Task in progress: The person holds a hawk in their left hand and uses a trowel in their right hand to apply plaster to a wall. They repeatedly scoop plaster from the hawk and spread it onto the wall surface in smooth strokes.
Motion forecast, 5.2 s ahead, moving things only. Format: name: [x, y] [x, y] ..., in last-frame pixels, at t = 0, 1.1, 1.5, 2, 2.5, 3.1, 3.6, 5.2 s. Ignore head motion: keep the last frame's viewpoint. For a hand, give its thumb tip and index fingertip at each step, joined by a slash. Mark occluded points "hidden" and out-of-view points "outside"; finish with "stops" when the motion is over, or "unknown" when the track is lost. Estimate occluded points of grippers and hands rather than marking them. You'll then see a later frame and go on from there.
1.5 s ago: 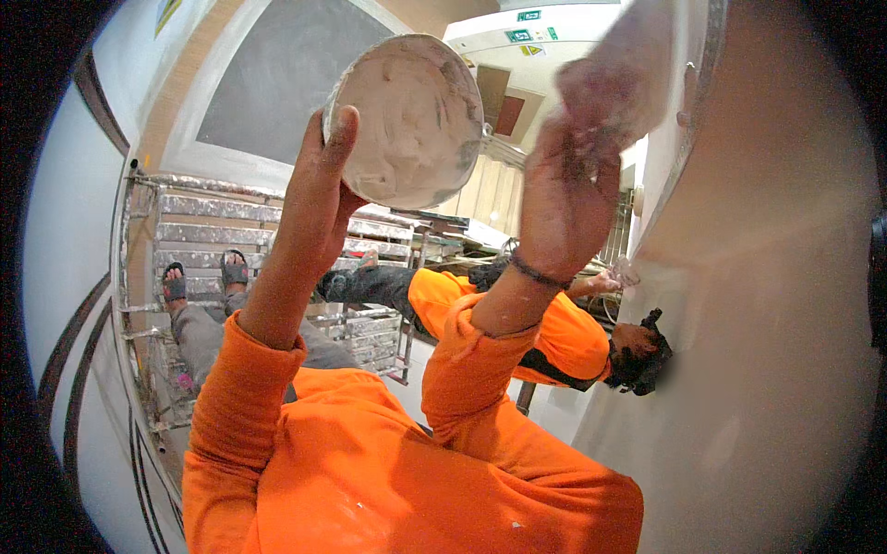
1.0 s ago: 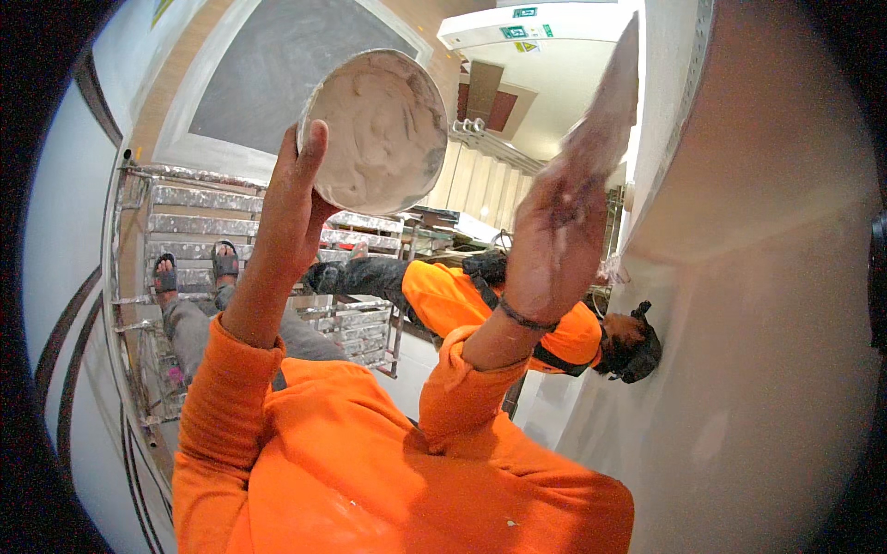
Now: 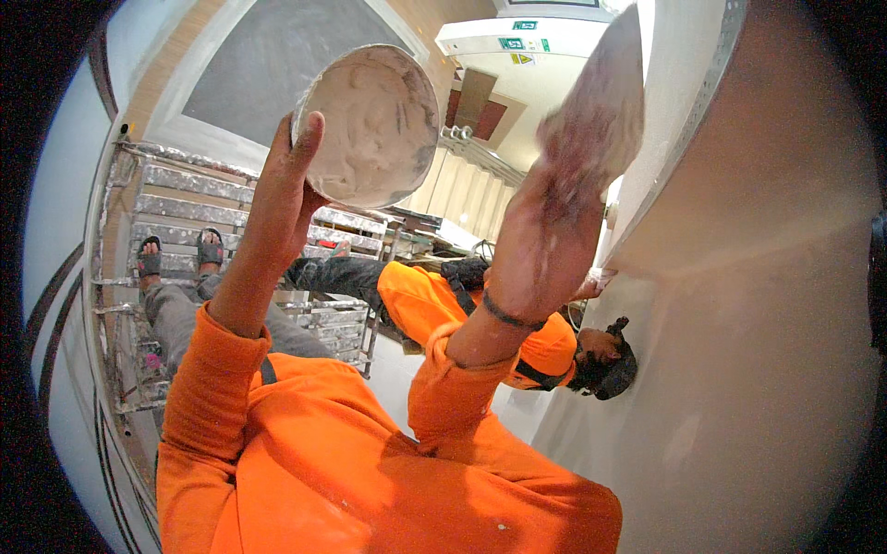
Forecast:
round plaster bowl: [369, 126] [307, 140] [305, 133] [352, 107] [378, 94] [353, 126] [374, 90] [423, 120]
flat plaster-covered scraper: [599, 108] [326, 156] [335, 220] [399, 188] [466, 155] [360, 213] [428, 174] [600, 179]
left hand: [311, 111]/[327, 108] [287, 116]/[290, 122] [295, 130]/[276, 117] [301, 78]/[316, 78] [349, 53]/[352, 52] [344, 115]/[326, 107] [328, 71]/[332, 70] [402, 97]/[398, 104]
right hand: [606, 185]/[612, 133] [377, 155]/[376, 129] [324, 200]/[320, 178] [457, 184]/[436, 153] [497, 182]/[489, 152] [399, 165]/[373, 162] [485, 198]/[470, 163] [592, 222]/[598, 192]

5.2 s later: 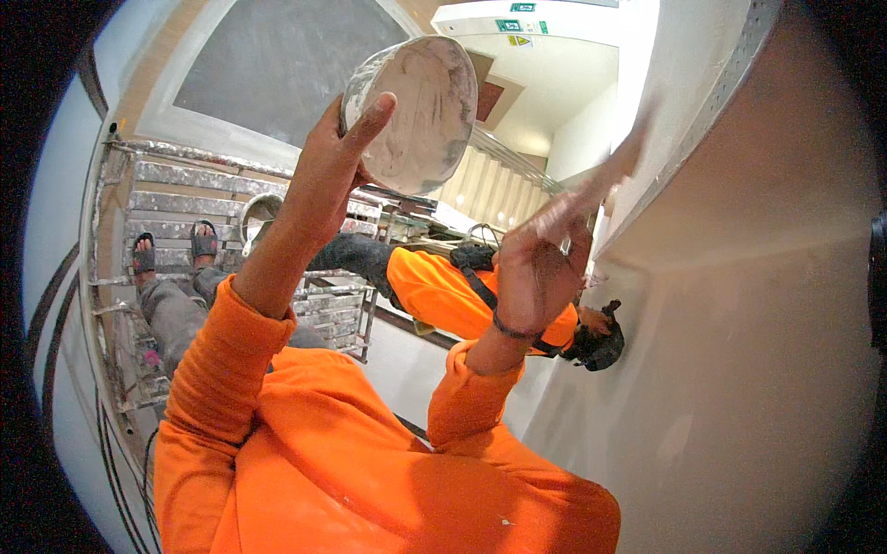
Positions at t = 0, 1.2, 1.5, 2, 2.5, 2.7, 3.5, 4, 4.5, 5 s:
round plaster bowl: [413, 115] [493, 184] [487, 191] [466, 179] [468, 167] [464, 167] [437, 169] [450, 174] [459, 181] [447, 175]
flat plaster-covered scraper: [599, 177] [636, 196] [607, 172] [602, 161] [685, 222] [613, 250] [600, 172] [592, 203] [619, 229] [637, 232]
left hand: [388, 93]/[386, 97] [494, 169]/[477, 158] [485, 176]/[469, 168] [461, 164]/[443, 160] [461, 153]/[443, 152] [454, 151]/[439, 149] [424, 154]/[417, 152] [442, 158]/[429, 154] [449, 165]/[437, 161] [436, 159]/[426, 159]
right hand: [589, 222]/[596, 191] [613, 234]/[620, 210] [603, 238]/[604, 198] [614, 227]/[612, 204] [672, 300]/[661, 234] [623, 286]/[617, 240] [587, 234]/[596, 206] [582, 254]/[591, 226] [586, 262]/[600, 239] [614, 281]/[623, 243]

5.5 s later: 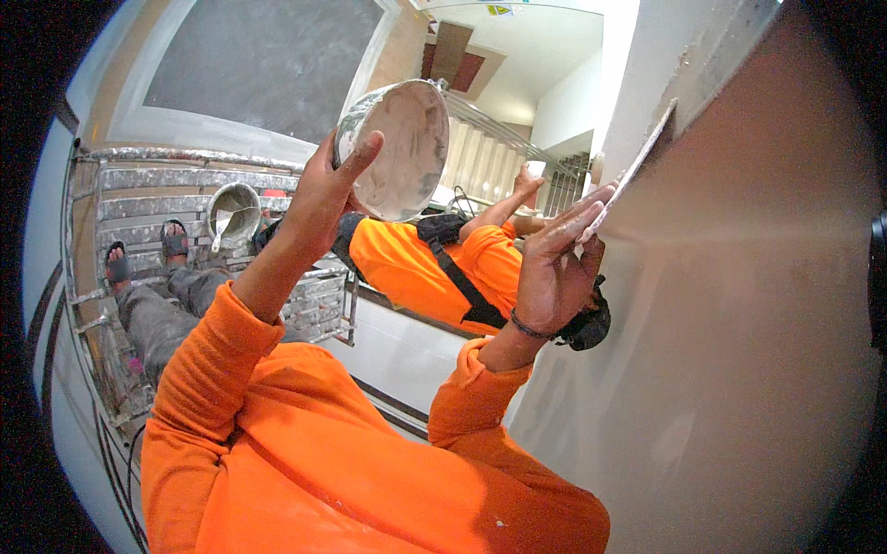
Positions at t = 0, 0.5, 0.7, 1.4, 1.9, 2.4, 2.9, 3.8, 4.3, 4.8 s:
round plaster bowl: [395, 150] [404, 150] [409, 158] [403, 157] [401, 153] [386, 155] [376, 155] [356, 146] [348, 140] [324, 126]
flat plaster-covered scraper: [632, 169] [568, 206] [592, 226] [511, 206] [645, 216] [626, 187] [626, 167] [607, 203] [623, 214] [693, 83]
left hand: [376, 133]/[373, 131] [384, 131]/[376, 132] [387, 140]/[378, 138] [392, 149]/[384, 139] [374, 137]/[370, 134] [365, 140]/[363, 135] [347, 139]/[351, 137] [327, 130]/[334, 130] [313, 125]/[323, 123] [281, 108]/[299, 110]
right hand: [591, 240]/[604, 197] [576, 260]/[574, 233] [587, 252]/[583, 236] [540, 259]/[542, 219] [617, 279]/[623, 230] [603, 232]/[604, 206] [605, 228]/[606, 208] [577, 236]/[588, 208] [584, 227]/[602, 195] [640, 184]/[654, 142]

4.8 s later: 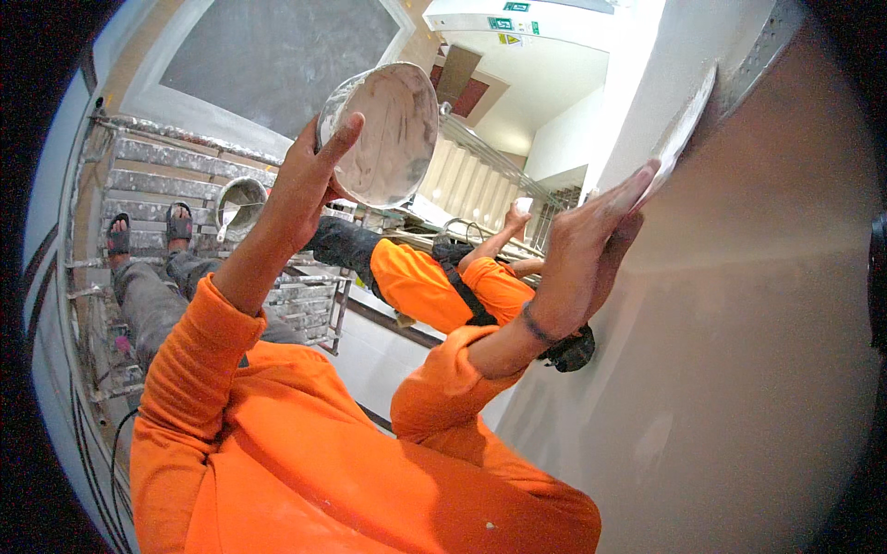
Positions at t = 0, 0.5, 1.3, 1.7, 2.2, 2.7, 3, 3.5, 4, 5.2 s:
round plaster bowl: [381, 136] [362, 139] [354, 128] [335, 126] [340, 128] [324, 132] [328, 137] [314, 137] [306, 136] [300, 139]
flat plaster-covered scraper: [676, 138] [651, 127] [683, 160] [614, 135] [637, 190] [650, 132] [670, 153] [632, 118] [612, 149] [627, 258]
left hand: [356, 113]/[355, 117] [332, 116]/[337, 122] [320, 103]/[324, 107] [303, 107]/[311, 111] [312, 106]/[322, 115] [292, 112]/[301, 117] [296, 115]/[307, 122] [281, 116]/[292, 124] [270, 114]/[285, 121] [264, 119]/[274, 125]
right hand: [629, 213]/[642, 182] [611, 180]/[624, 155] [647, 259]/[663, 199] [597, 212]/[598, 163] [602, 289]/[615, 238] [624, 194]/[629, 150] [622, 236]/[633, 228] [602, 200]/[609, 152] [582, 228]/[594, 181] [581, 297]/[591, 247]

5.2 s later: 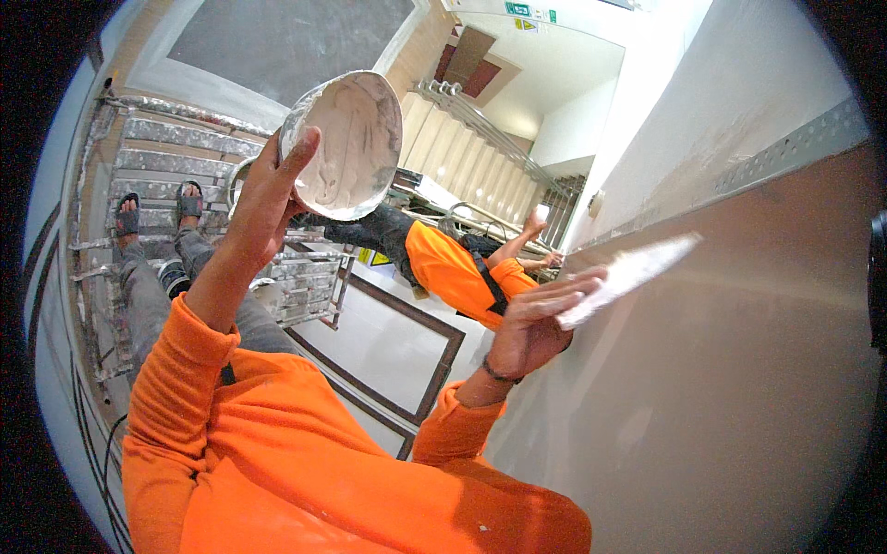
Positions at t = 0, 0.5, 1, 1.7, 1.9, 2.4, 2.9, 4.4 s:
round plaster bowl: [342, 145] [322, 129] [349, 152] [408, 154] [421, 156] [432, 172] [411, 150] [428, 143]
flat plaster-covered scraper: [626, 277] [443, 180] [370, 227] [435, 209] [475, 201] [474, 210] [464, 220] [401, 221]
left hand: [312, 127]/[312, 125] [284, 117]/[287, 108] [346, 163]/[324, 133] [390, 136]/[385, 133] [411, 132]/[404, 128] [463, 126]/[454, 142] [402, 94]/[393, 89] [409, 90]/[403, 75]
right hand: [585, 306]/[597, 264] [491, 198]/[484, 173] [358, 198]/[353, 187] [466, 186]/[450, 183] [500, 205]/[493, 195] [467, 229]/[464, 220] [452, 252]/[447, 239] [425, 215]/[413, 206]

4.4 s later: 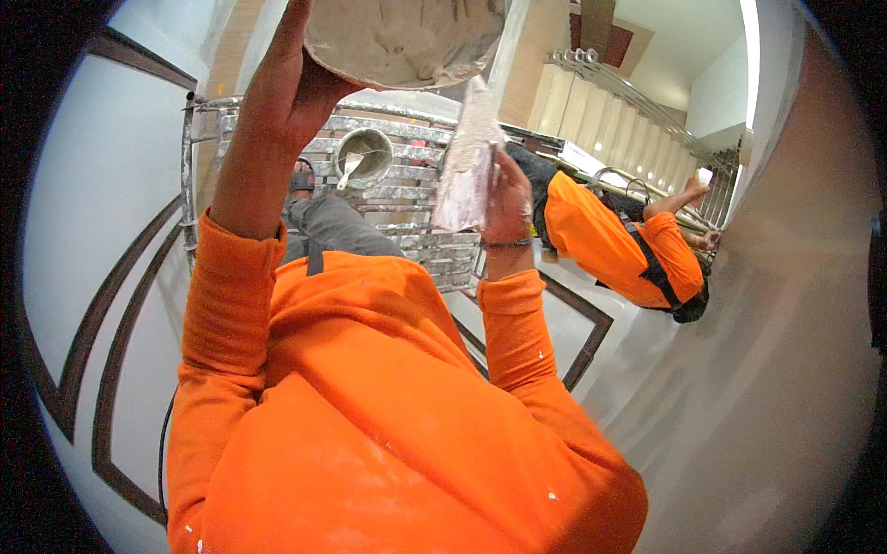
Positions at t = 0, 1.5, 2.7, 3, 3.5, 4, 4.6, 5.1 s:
round plaster bowl: [405, 35] [378, 45] [343, 4] [335, 37] [373, 84] [437, 64] [512, 54] [501, 60]
flat plaster-covered scraper: [467, 159] [551, 103] [449, 107] [543, 82] [464, 167] [502, 159] [725, 83] [705, 101]
left hand: outside [303, 54]/[337, 12] unknown
right hand: [498, 150]/[481, 141] [572, 93]/[572, 64] [469, 105]/[434, 91] [574, 62]/[572, 38] [467, 118]/[449, 111] [542, 126]/[519, 112] [718, 179]/[712, 107] [702, 209]/[709, 139]

